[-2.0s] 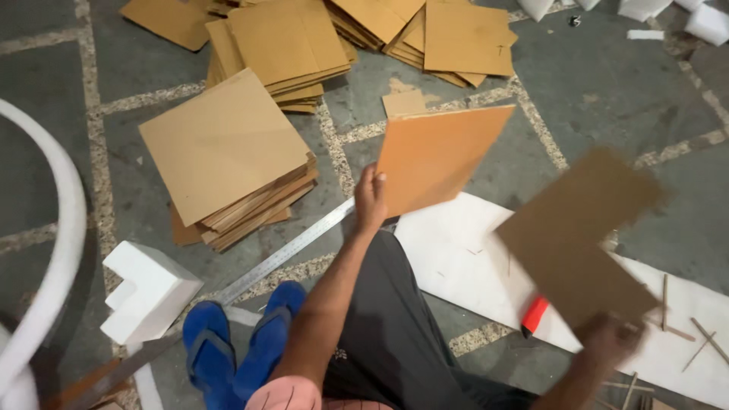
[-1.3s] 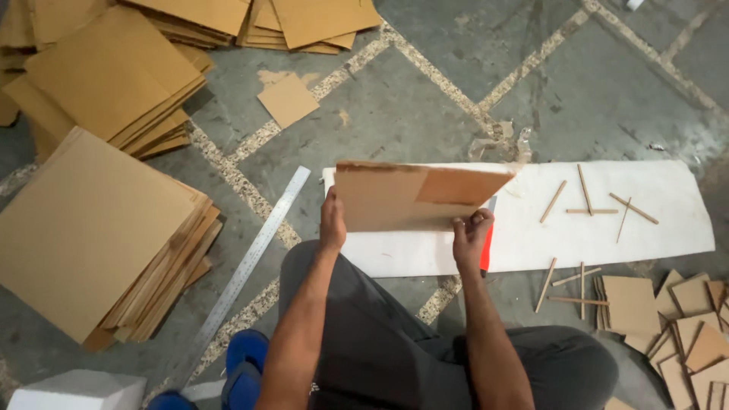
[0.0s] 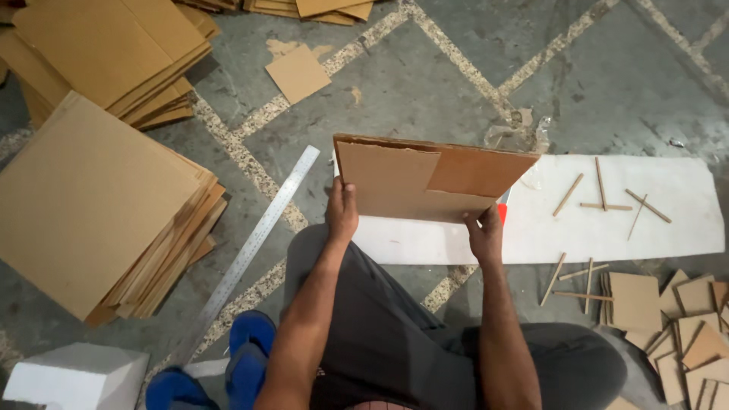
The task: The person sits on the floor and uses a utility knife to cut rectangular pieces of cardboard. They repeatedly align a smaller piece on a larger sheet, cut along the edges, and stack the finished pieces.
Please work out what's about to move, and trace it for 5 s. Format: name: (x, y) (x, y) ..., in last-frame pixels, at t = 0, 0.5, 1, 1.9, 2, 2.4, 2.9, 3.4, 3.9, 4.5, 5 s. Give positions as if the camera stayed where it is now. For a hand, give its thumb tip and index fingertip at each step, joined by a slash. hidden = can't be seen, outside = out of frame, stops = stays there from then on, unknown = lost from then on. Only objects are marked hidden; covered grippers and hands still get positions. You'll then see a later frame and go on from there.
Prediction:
L-shaped tan cardboard template: (404, 191) (388, 176) (420, 98) (422, 95) (422, 96) (422, 97) (417, 104) (419, 98) (415, 109) (410, 208) (408, 219)
orange-brown cardboard sheet: (461, 173) (423, 121) (392, 49) (379, 78) (377, 79) (380, 77) (374, 83) (376, 77) (433, 42) (449, 166) (444, 180)
left hand: (351, 187)/(351, 181) (341, 181)/(345, 170) (356, 106)/(309, 77) (360, 98)/(348, 76) (362, 95)/(351, 77) (361, 96)/(350, 83) (358, 95)/(348, 81) (358, 98)/(349, 85) (375, 71)/(355, 48) (401, 164)/(396, 139) (398, 180)/(393, 156)
right hand: (467, 215)/(473, 203) (462, 208)/(464, 200) (484, 113)/(486, 110) (453, 106)/(454, 103) (452, 106)/(454, 104) (451, 107)/(454, 100) (454, 116)/(453, 111) (454, 113)/(454, 110) (460, 138)/(462, 140) (427, 252)/(422, 251) (423, 263)/(416, 279)

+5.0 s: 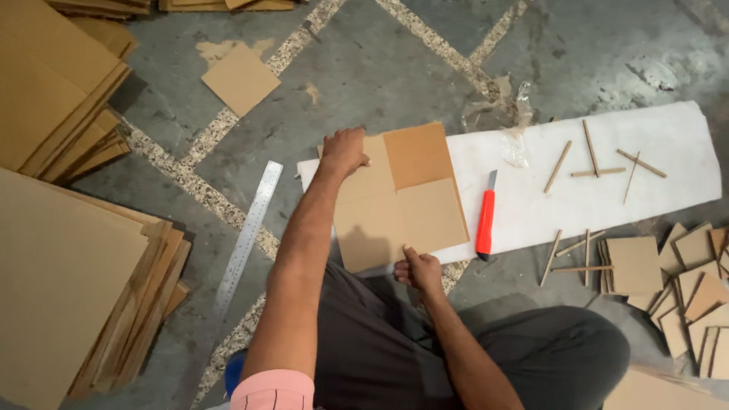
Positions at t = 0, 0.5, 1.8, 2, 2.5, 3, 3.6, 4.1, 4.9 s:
red utility knife: (486, 219) (486, 219) (486, 219) (486, 219) (486, 219) (486, 219) (486, 219) (486, 219) (402, 179)
left hand: (368, 166)/(359, 141) (363, 172)/(354, 145) (347, 160)/(342, 145) (332, 156)/(331, 152) (333, 154)/(332, 150) (332, 153)/(336, 151) (374, 226)/(366, 178) (378, 236)/(368, 172) (377, 231)/(366, 167)
right hand: (406, 247)/(401, 263) (403, 250)/(399, 267) (387, 248)/(374, 210) (388, 248)/(375, 210) (387, 248)/(375, 208) (387, 249)/(375, 209) (389, 251)/(379, 214) (442, 215)/(447, 203) (409, 203)/(414, 172)

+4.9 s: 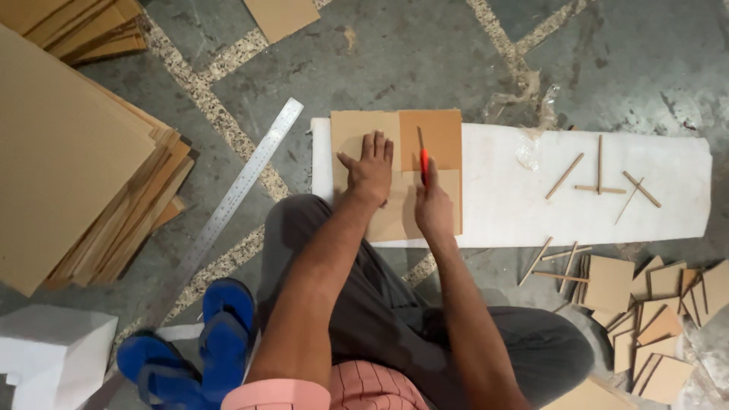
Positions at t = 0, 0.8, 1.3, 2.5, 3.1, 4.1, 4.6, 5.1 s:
red utility knife: (424, 162) (398, 132) (396, 156) (406, 167) (389, 130) (387, 182) (392, 194) (483, 198)
left hand: (381, 207)/(388, 139) (383, 171)/(388, 140) (381, 170)/(387, 138) (379, 174)/(388, 142) (382, 178)/(387, 141) (382, 173)/(386, 138) (383, 168)/(388, 136) (386, 200)/(390, 147)
right hand: (422, 187)/(435, 157) (408, 156)/(407, 130) (410, 180)/(408, 152) (417, 191)/(420, 161) (406, 149)/(403, 124) (412, 194)/(400, 172) (412, 197)/(399, 179) (472, 205)/(482, 192)

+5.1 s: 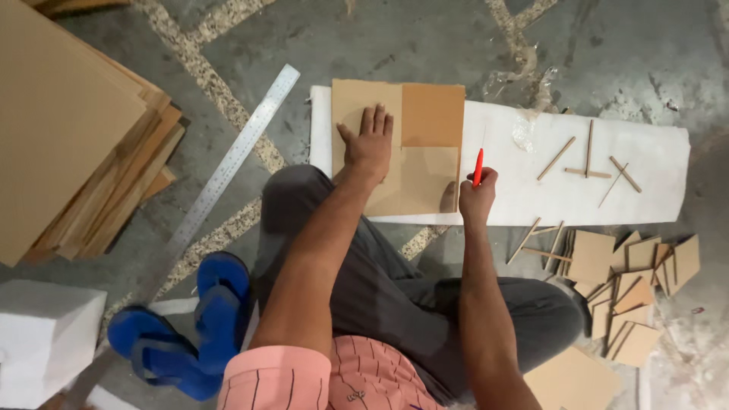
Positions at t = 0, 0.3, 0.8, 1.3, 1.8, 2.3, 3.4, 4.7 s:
L-shaped tan cardboard template: (398, 157) (394, 163) (388, 166) (406, 146) (412, 141) (411, 143) (401, 137) (405, 132)
orange-brown cardboard sheet: (431, 117) (431, 127) (430, 132) (470, 134) (450, 181) (449, 180) (441, 175) (435, 177)
red utility knife: (478, 167) (463, 167) (464, 168) (474, 190) (404, 232) (437, 193) (424, 165) (416, 180)
left hand: (381, 173)/(387, 118) (380, 192)/(388, 128) (335, 156)/(328, 152) (364, 99)/(366, 88) (422, 79)/(430, 77) (416, 85)/(425, 85) (411, 70)/(410, 74) (382, 191)/(399, 132)
right hand: (466, 179)/(477, 167) (443, 181)/(460, 178) (440, 184)/(459, 182) (447, 193)/(454, 200) (399, 219)/(400, 219) (420, 200)/(427, 197) (405, 180)/(416, 181) (411, 205)/(425, 176)

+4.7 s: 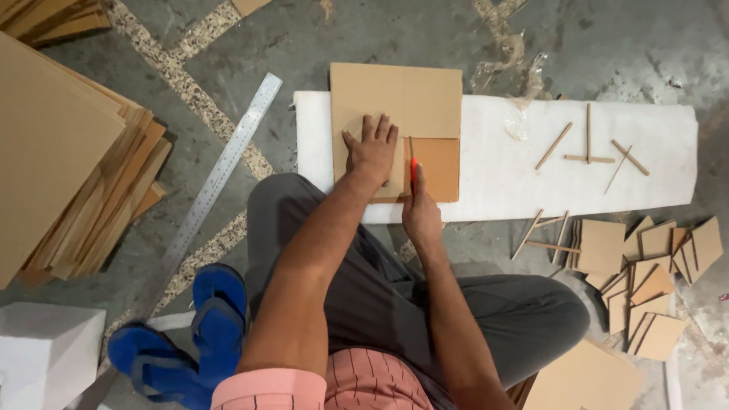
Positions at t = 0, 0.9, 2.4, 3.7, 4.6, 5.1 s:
red utility knife: (413, 171) (407, 166) (410, 220) (407, 164) (408, 204) (408, 222)
left hand: (381, 184)/(393, 125) (388, 150)/(394, 124) stops
right hand: (410, 195)/(422, 166) (410, 187)/(410, 157) (413, 249)/(414, 215) (405, 188)/(413, 158) (412, 222)/(410, 193) (408, 243)/(411, 211)

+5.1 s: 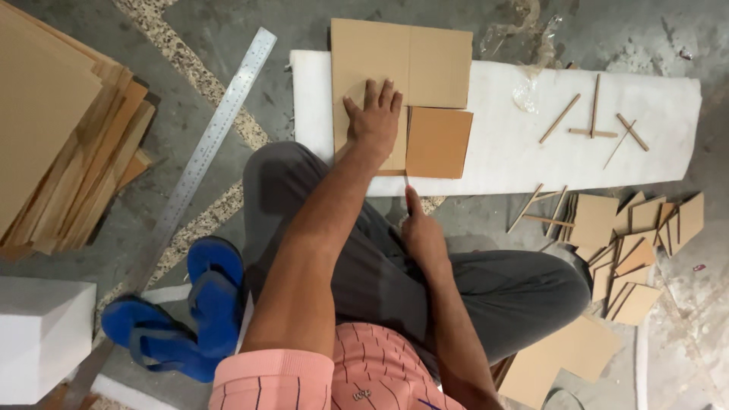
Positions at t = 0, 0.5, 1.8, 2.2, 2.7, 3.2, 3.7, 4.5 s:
L-shaped tan cardboard template: (401, 91) (401, 91) (423, 88) (417, 93) (417, 81) outside outside outside
orange-brown cardboard sheet: (392, 173) (392, 173) (399, 176) (374, 182) (380, 174) (504, 40) outside outside
small orange cardboard square: (439, 142) (442, 137) (705, 263) (705, 263) (705, 263) hidden hidden hidden
red utility knife: (409, 197) (479, 149) (482, 175) stops
left hand: (389, 122)/(396, 90) (386, 147)/(400, 85) (395, 160)/(408, 93) (402, 65)/(403, 57) (394, 42)/(396, 16) outside outside outside
right hand: (409, 219)/(412, 186) (467, 166)/(472, 159) (431, 167)/(451, 157) (396, 172)/(414, 167) (400, 168)/(423, 159) (466, 81)/(498, 63) outside outside

